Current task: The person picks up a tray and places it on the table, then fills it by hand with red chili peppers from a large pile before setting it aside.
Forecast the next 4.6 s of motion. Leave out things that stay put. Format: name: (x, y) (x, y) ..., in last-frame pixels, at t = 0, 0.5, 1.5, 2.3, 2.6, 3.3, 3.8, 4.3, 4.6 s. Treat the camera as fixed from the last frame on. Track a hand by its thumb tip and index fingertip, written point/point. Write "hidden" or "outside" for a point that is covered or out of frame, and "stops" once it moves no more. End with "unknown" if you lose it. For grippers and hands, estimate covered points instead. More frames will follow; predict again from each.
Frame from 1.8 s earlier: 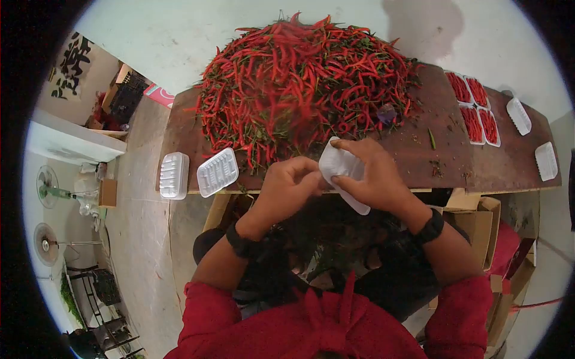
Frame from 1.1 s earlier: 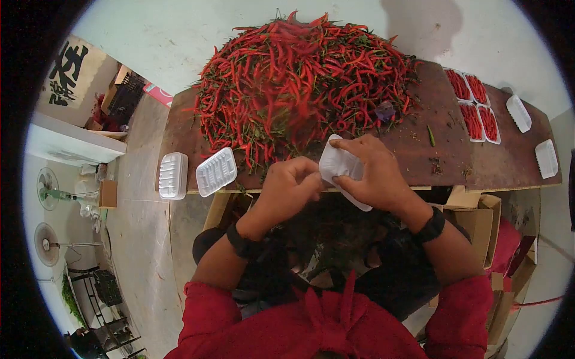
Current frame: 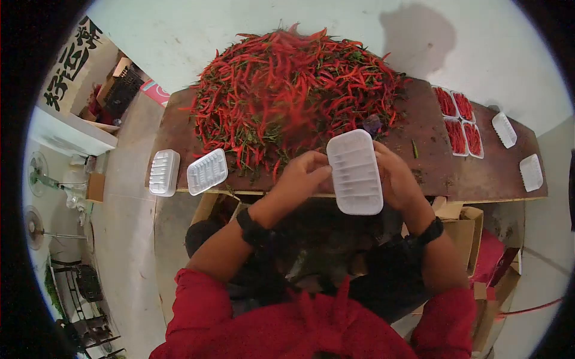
white plastic tray: (355, 172) (354, 160) (357, 109) (376, 127) (391, 150) (391, 157) stops
left hand: (332, 170)/(330, 159) (342, 153)/(338, 146) (348, 131)/(352, 133) (337, 134)/(340, 136) (342, 165)/(343, 163) (343, 173)/(343, 165) (350, 189)/(350, 181) (350, 178)/(349, 168) (388, 197)/(389, 189)
right hand: (369, 155)/(355, 140) (367, 161)/(354, 152) (355, 117)/(363, 95) (378, 136)/(373, 118) (395, 147)/(383, 141) (356, 168)/(357, 166) (354, 181)/(353, 176) (314, 169)/(315, 164) (286, 183)/(290, 181)

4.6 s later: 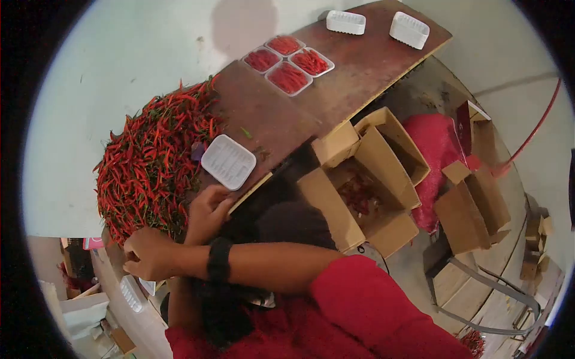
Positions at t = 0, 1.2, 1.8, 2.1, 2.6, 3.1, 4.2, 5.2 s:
white plastic tray: (228, 162) (228, 162) (217, 158) (217, 186) (193, 197) (178, 206) (178, 206) (190, 201)
red chili pepper: hidden (177, 215) (166, 224) (167, 221) (165, 223) (168, 239) (174, 236) (197, 184)
left hand: (231, 202)/(230, 193) (184, 223)/(180, 214) (169, 226)/(166, 219) (167, 225)/(166, 218) (164, 226)/(163, 219) (162, 239)/(166, 232) (176, 240)/(176, 236) (192, 226)/(189, 223)
right hand: (130, 269)/(138, 262) (189, 216)/(196, 209) (223, 180)/(224, 169) (235, 198)/(231, 193) (209, 208)/(204, 202) (182, 236)/(180, 230) (185, 233)/(180, 226) (210, 179)/(208, 175)

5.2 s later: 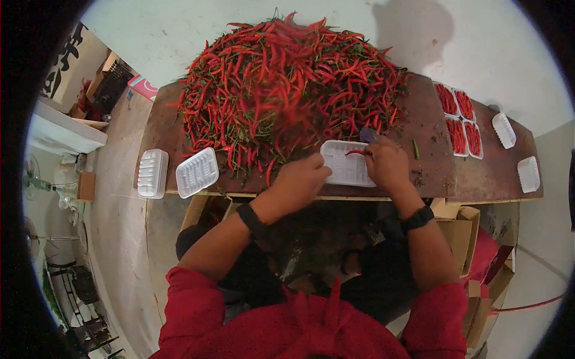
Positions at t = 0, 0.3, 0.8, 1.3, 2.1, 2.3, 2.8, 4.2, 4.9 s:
red chili pepper: hidden hidden hidden hidden (305, 157) (307, 179) (322, 197) (340, 157) (341, 152)
left hand: (322, 182)/(321, 178) (320, 184)/(322, 180) (316, 187)/(320, 181) (295, 160)/(295, 147) (286, 169)/(289, 160) (294, 189)/(299, 180) (312, 201)/(309, 195) (329, 160)/(329, 155) (330, 154)/(328, 150)
right hand: (369, 158)/(369, 153) (368, 157)/(368, 152) (366, 158)/(368, 149) (357, 161)/(360, 150) (329, 166)/(324, 149) (318, 187)/(311, 172) (333, 203)/(332, 197) (368, 166)/(368, 155) (358, 173)/(356, 158)

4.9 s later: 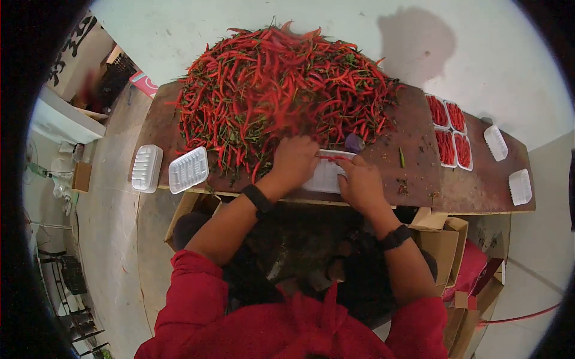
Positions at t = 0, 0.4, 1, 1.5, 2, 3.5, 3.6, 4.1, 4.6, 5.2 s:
left hand: (315, 159)/(313, 155) (316, 160)/(315, 151) (306, 151)/(303, 147) (316, 161)/(315, 157) (317, 161)/(318, 157) (318, 159)/(318, 152) (318, 160)/(318, 152) (281, 147)/(277, 138) (251, 175)/(249, 169) (250, 188)/(244, 177)
right hand: (342, 178)/(340, 163) (340, 180)/(339, 162) (341, 175)/(341, 162) (339, 179)/(337, 166) (338, 176)/(336, 166) (340, 176)/(338, 162) (341, 175)/(339, 161) (343, 176)/(343, 162) (322, 190)/(322, 176) (296, 191)/(294, 179)

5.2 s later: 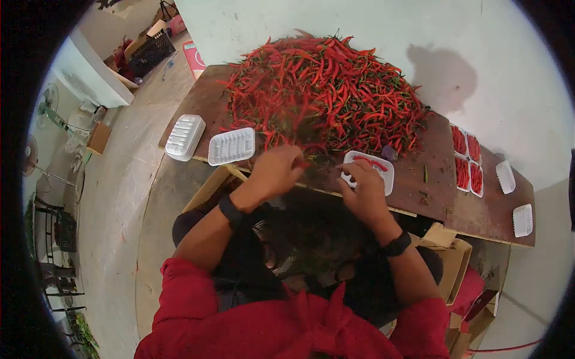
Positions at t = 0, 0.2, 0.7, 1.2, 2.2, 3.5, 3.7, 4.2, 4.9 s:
red chili pepper: (302, 164) (318, 181) (334, 187) (327, 194) (338, 190) (343, 188) (341, 189) (358, 180) (372, 163)
left hand: (301, 170)/(297, 159) (315, 186)/(312, 176) (328, 189)/(323, 183) (320, 195)/(317, 191) (336, 194)/(332, 188) (335, 189)/(336, 185) (334, 188)/(335, 184) (351, 179)/(349, 172) (362, 161)/(361, 153)
right hand: (343, 180)/(343, 169) (336, 189)/(335, 179) (346, 194)/(348, 186) (339, 201)/(338, 199) (348, 197)/(350, 192) (353, 194)/(352, 191) (351, 196)/(353, 194) (362, 194)/(367, 186) (386, 172)/(389, 167)

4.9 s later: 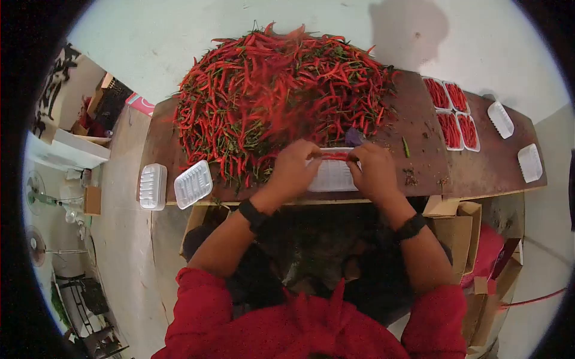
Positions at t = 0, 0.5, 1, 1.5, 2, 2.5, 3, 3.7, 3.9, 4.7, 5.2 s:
red chili pepper: hidden hidden hidden hidden hidden hidden (276, 168) (306, 184) (304, 185) (318, 191) (324, 170)
left hand: (319, 161)/(316, 152) (320, 163)/(320, 154) (323, 164)/(322, 155) (326, 163)/(325, 154) (270, 147)/(265, 142) (263, 169)/(258, 153) (267, 174)/(265, 162) (297, 190)/(292, 180) (295, 191)/(289, 185) (308, 197)/(307, 188) (306, 180)/(309, 169)
right hand: (352, 164)/(353, 158) (353, 162)/(355, 155) (353, 161)/(356, 154) (352, 163)/(354, 155) (348, 163)/(351, 156) (315, 192)/(318, 185) (313, 192)/(317, 185) (309, 191)/(315, 186) (305, 190)/(309, 185) (315, 197)/(313, 194) (338, 179)/(337, 179)

